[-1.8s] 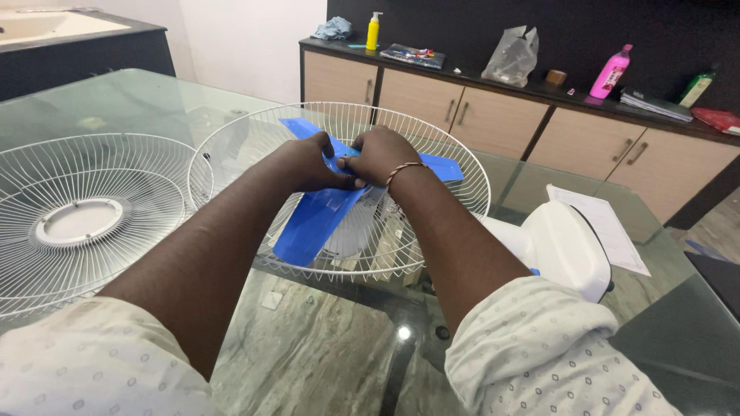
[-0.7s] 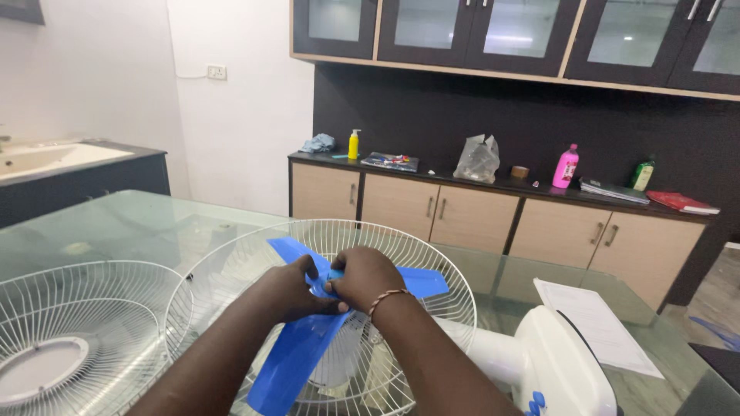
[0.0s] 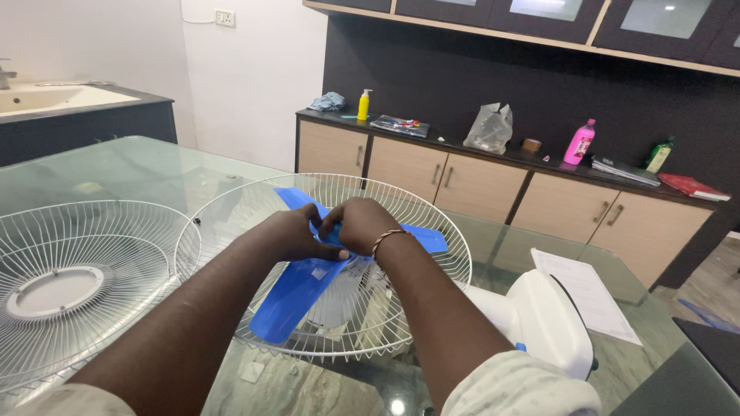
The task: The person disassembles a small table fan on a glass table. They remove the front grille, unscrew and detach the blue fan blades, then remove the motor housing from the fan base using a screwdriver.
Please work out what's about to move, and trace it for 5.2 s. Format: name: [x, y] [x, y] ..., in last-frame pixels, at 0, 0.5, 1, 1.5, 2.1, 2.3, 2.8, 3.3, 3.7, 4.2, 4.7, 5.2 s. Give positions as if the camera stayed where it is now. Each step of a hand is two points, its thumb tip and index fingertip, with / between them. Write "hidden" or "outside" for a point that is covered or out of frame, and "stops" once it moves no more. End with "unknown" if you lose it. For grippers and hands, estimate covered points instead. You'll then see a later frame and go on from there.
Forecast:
right hand: [340, 238]/[324, 234] [339, 233]/[325, 221] [333, 241]/[329, 220] [341, 232]/[322, 224] [327, 231]/[340, 217] [330, 240]/[332, 222] [322, 238]/[340, 225] [322, 235]/[339, 223] [327, 235]/[345, 227] [324, 239]/[345, 224] [325, 234]/[344, 224] [340, 236]/[322, 224]

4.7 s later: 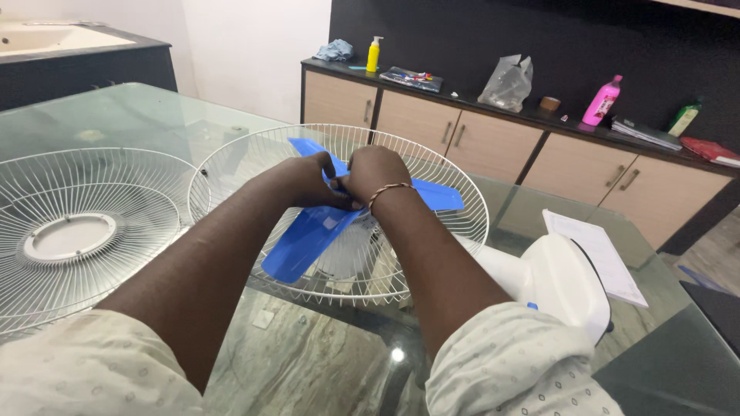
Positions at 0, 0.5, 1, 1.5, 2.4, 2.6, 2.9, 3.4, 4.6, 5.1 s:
blue round blade cap: hidden [342, 185] [349, 185] [344, 185] [355, 183] [355, 182] [358, 185] [355, 175] [354, 180] [352, 185]
blue three-blade fan propeller: [342, 193] [341, 197] [346, 197] [342, 197] [352, 195] [352, 194] [357, 198] [350, 192] [349, 200] [348, 201]
left hand: [354, 215]/[324, 180] [354, 217]/[325, 180] [354, 217]/[327, 180] [353, 216]/[326, 178] [360, 219]/[331, 177] [359, 217]/[328, 178] [364, 215]/[333, 177] [351, 185]/[361, 172] [356, 191]/[348, 172] [351, 188]/[340, 174]
right hand: [337, 187]/[355, 177] [352, 189]/[333, 176] [356, 194]/[339, 174] [348, 186]/[336, 175] [356, 194]/[359, 172] [343, 195]/[364, 172] [366, 182]/[355, 170] [354, 195]/[377, 149] [355, 201]/[369, 171] [357, 209]/[366, 182]

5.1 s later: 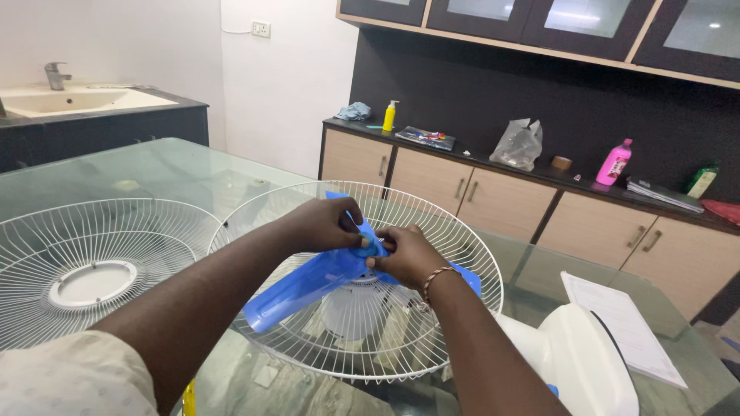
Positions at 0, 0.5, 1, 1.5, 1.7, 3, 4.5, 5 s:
left hand: [363, 245]/[354, 230] [362, 249]/[357, 229] [372, 247]/[359, 220] [358, 251]/[352, 220] [353, 247]/[347, 221] [360, 247]/[355, 208] [376, 253]/[373, 215] [360, 247]/[364, 220]
right hand: [368, 266]/[378, 238] [369, 273]/[376, 240] stops

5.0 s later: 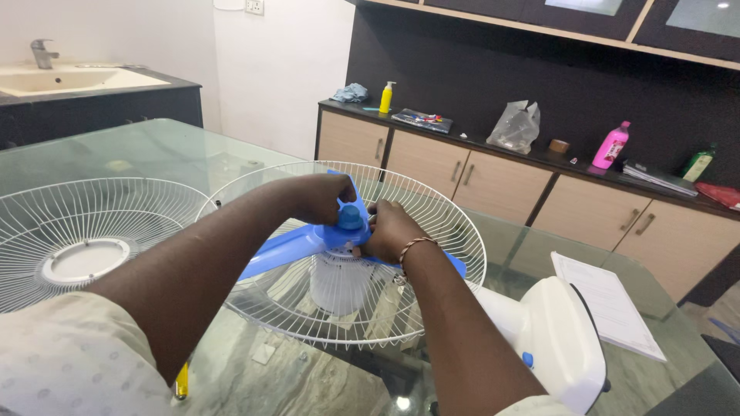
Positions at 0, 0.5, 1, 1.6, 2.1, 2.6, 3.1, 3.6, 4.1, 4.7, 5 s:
left hand: [348, 227]/[353, 201] [354, 230]/[352, 194] [355, 226]/[353, 194] [361, 225]/[353, 195] [366, 226]/[356, 196] [365, 229]/[349, 190] [362, 229]/[351, 187] [360, 229]/[355, 201] [356, 237]/[357, 209] [359, 231]/[353, 191] [330, 213]/[335, 172]

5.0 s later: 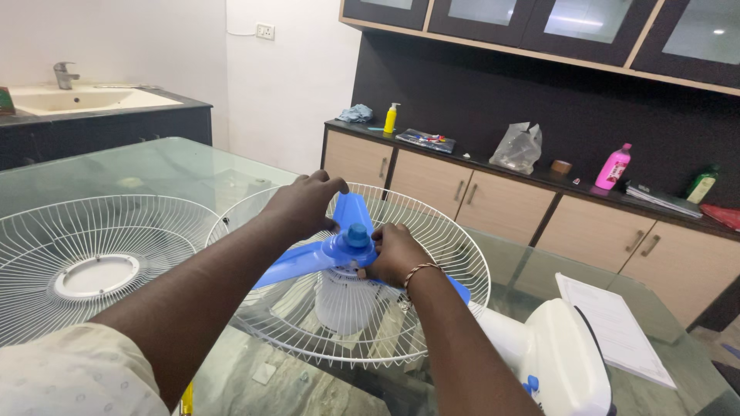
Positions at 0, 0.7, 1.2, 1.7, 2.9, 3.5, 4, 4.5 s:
left hand: [336, 234]/[341, 193] [348, 231]/[348, 212] [344, 240]/[346, 208] [345, 236]/[357, 206] [341, 233]/[365, 209] [364, 245]/[371, 214] [364, 252]/[362, 222] [369, 251]/[357, 223]

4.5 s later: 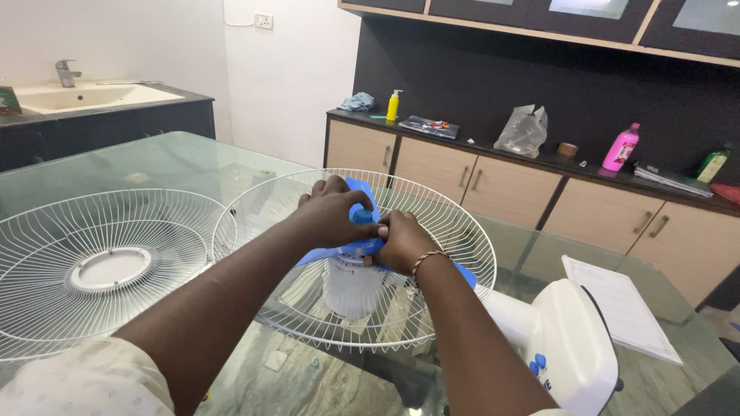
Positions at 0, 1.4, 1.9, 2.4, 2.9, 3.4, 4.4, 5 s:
blue round blade cap: [362, 215] [358, 187] [319, 217] [308, 210] [135, 222] [125, 305] [114, 309] [114, 309]
left hand: [373, 236]/[361, 209] [359, 202]/[363, 181] [317, 218]/[306, 219] [311, 208]/[298, 212] [144, 221]/[128, 227] [123, 295]/[115, 309] [378, 260]/[345, 221] [363, 271]/[334, 224]
right hand: [367, 265]/[383, 226] [366, 263]/[384, 225] [380, 270]/[399, 223] [391, 279]/[422, 234] [363, 267]/[390, 229] [373, 272]/[402, 236] [383, 276]/[403, 229] [389, 260]/[403, 211]

